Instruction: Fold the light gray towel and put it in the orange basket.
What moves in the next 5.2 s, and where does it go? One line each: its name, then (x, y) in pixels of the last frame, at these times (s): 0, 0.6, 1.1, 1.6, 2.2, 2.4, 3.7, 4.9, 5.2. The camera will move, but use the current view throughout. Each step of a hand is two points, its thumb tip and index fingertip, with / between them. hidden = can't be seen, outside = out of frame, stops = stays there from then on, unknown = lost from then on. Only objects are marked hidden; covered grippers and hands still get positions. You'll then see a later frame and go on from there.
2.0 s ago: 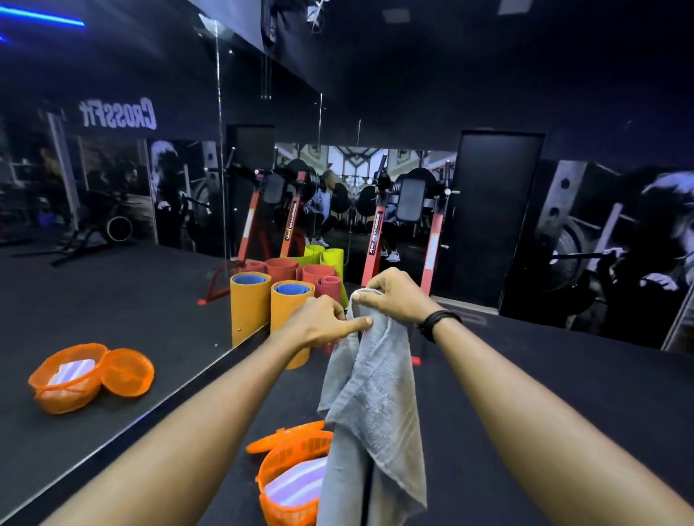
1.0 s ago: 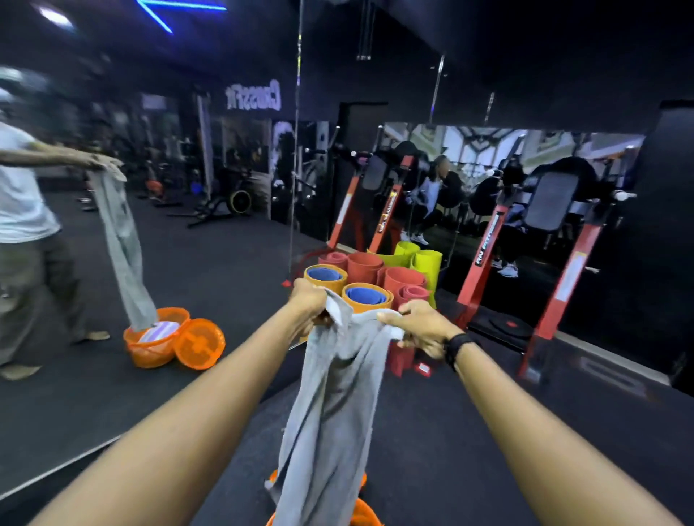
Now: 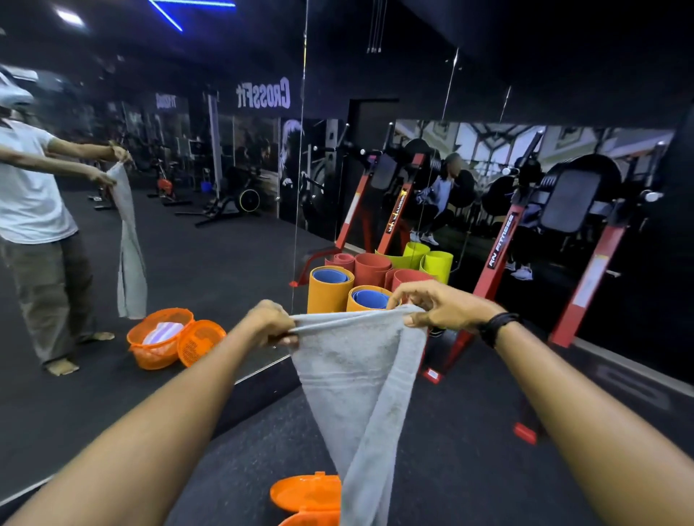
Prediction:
light gray towel: (360, 401) (342, 396) (340, 407) (346, 339) (351, 404) (354, 356) (339, 374) stops
left hand: (287, 330)/(294, 326) (312, 282)/(309, 280) (307, 318)/(292, 321) (313, 285)/(318, 289) (319, 355)/(307, 343) (326, 283)/(326, 275) (302, 280)/(287, 271) (292, 311)/(285, 293) (290, 299)/(287, 295)
right hand: (400, 321)/(391, 310) (416, 295)/(418, 293) (410, 332)/(411, 318) (388, 305)/(382, 303) (394, 319)/(392, 327) (428, 265)/(411, 272) (396, 286)/(392, 283) (393, 311)/(405, 282) (400, 304)/(406, 302)

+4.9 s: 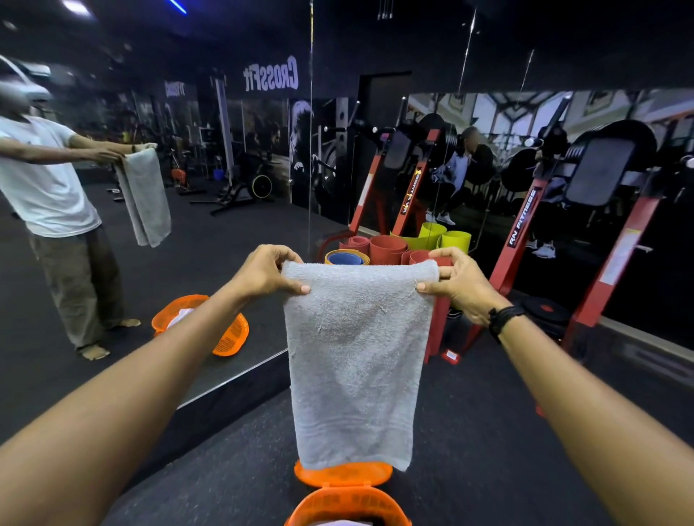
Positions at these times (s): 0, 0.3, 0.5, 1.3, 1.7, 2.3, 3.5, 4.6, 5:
light gray towel: (356, 363) (359, 361) (358, 374) (361, 334) (366, 325) (367, 323) (356, 304) (413, 398) (395, 451)
left hand: (309, 294)/(301, 275) (306, 281)/(304, 277) (300, 297)/(302, 294) (322, 289)/(322, 271) (310, 278)/(297, 249) (309, 287)/(307, 285) (313, 246)/(318, 230) (302, 385)/(297, 371) (283, 429)/(280, 422)
right hand: (414, 291)/(426, 261) (421, 284)/(427, 282) (420, 307)/(428, 302) (416, 291)/(408, 269) (414, 288)/(429, 261) (420, 302)/(422, 293) (399, 333)/(383, 308) (404, 368)/(422, 361) (392, 436)/(407, 427)

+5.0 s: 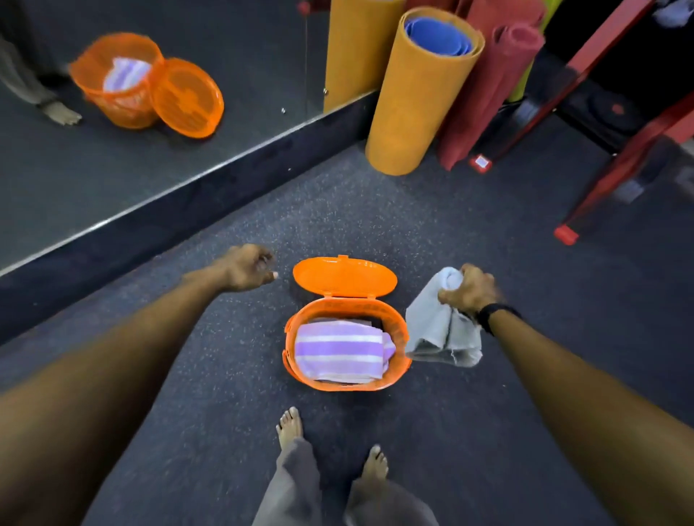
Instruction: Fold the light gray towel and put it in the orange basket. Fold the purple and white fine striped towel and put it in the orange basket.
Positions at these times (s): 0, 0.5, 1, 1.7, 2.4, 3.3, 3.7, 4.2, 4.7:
light gray towel: (442, 321) (332, 316) (333, 331) (341, 319) hidden hidden hidden hidden hidden
left hand: (276, 278)/(270, 264) (312, 323)/(310, 313) (327, 364)/(323, 331) (332, 326)/(324, 300) outside unknown
right hand: (437, 296)/(457, 283) (362, 323)/(364, 305) (346, 354)/(339, 320) (365, 320)/(359, 292) outside unknown

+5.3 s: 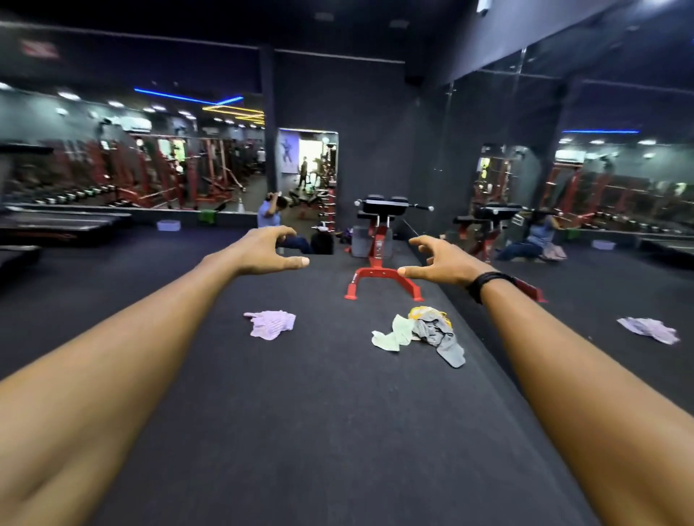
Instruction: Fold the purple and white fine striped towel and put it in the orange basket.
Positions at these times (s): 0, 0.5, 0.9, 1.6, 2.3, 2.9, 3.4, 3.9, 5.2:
purple and white fine striped towel: (270, 323) (270, 323) (270, 323) (270, 323) (270, 323) (270, 323) (269, 321) (266, 284) (334, 190)
left hand: (308, 260)/(298, 235) (279, 221)/(263, 207) (250, 206)/(238, 198) (250, 198)/(242, 194) (243, 217)/(237, 217) (245, 271)/(241, 273) (251, 305)/(246, 311) (257, 258)/(254, 260) (324, 163)/(331, 159)
right hand: (397, 271)/(407, 241) (342, 220)/(345, 206) (301, 205)/(305, 195) (288, 196)/(291, 191) (268, 213)/(270, 211) (258, 275)/(260, 276) (262, 317)/(263, 317) (272, 267)/(270, 267) (343, 148)/(339, 150)

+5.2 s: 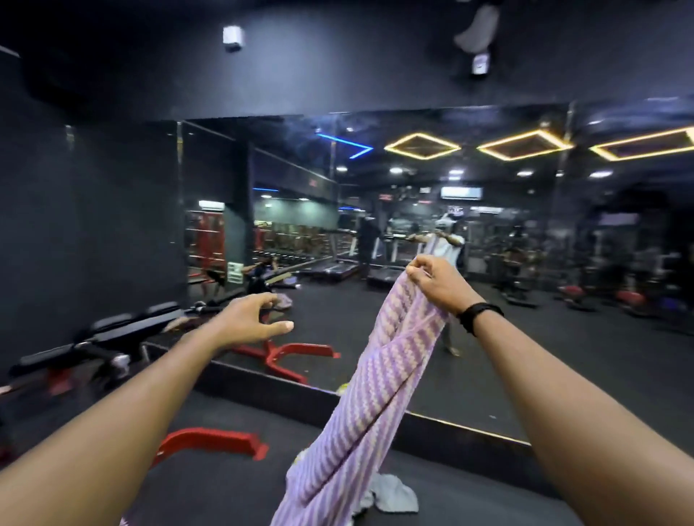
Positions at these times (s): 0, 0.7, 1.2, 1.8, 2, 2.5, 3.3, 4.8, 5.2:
purple and white fine striped towel: (369, 401) outside outside hidden hidden hidden outside outside outside
left hand: (298, 327)/(288, 302) outside outside outside outside outside outside outside outside
right hand: (413, 273)/(414, 282) outside outside unknown

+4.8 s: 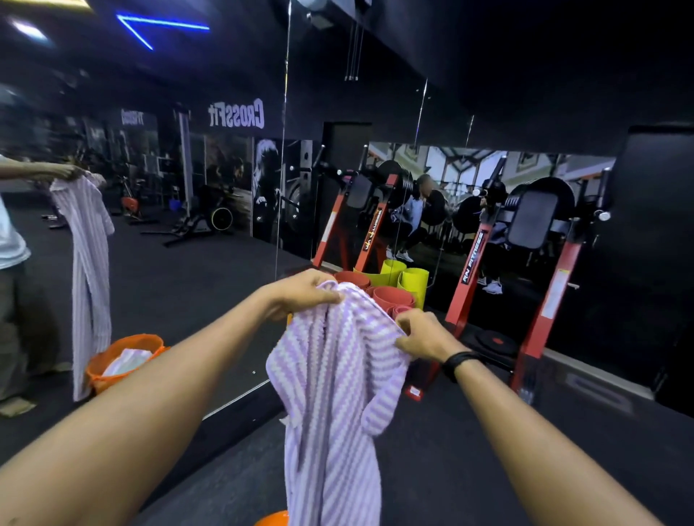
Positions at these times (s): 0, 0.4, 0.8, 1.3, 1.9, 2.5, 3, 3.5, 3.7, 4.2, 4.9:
purple and white fine striped towel: (336, 396) (330, 377) (324, 401) (320, 399) (333, 398) (352, 394) (334, 368) (334, 368) (329, 372) (349, 339) (337, 364)
left hand: (342, 295)/(334, 304) (303, 282)/(307, 279) (302, 299)/(311, 291) (311, 297)/(314, 288) (294, 390)/(293, 382) (308, 375)/(310, 392) (256, 271)/(266, 275) (246, 253)/(255, 258) (243, 259)/(253, 266) (259, 198)/(268, 210) (257, 237)/(250, 237)
right hand: (404, 343)/(404, 347) (381, 314)/(389, 311) (338, 313)/(345, 320) (332, 314)/(345, 314) (359, 299)/(343, 305) (391, 295)/(377, 304) (443, 313)/(431, 315) (421, 323)/(422, 327) (423, 303)/(420, 307) (444, 267)/(441, 265) (440, 270)/(437, 270)

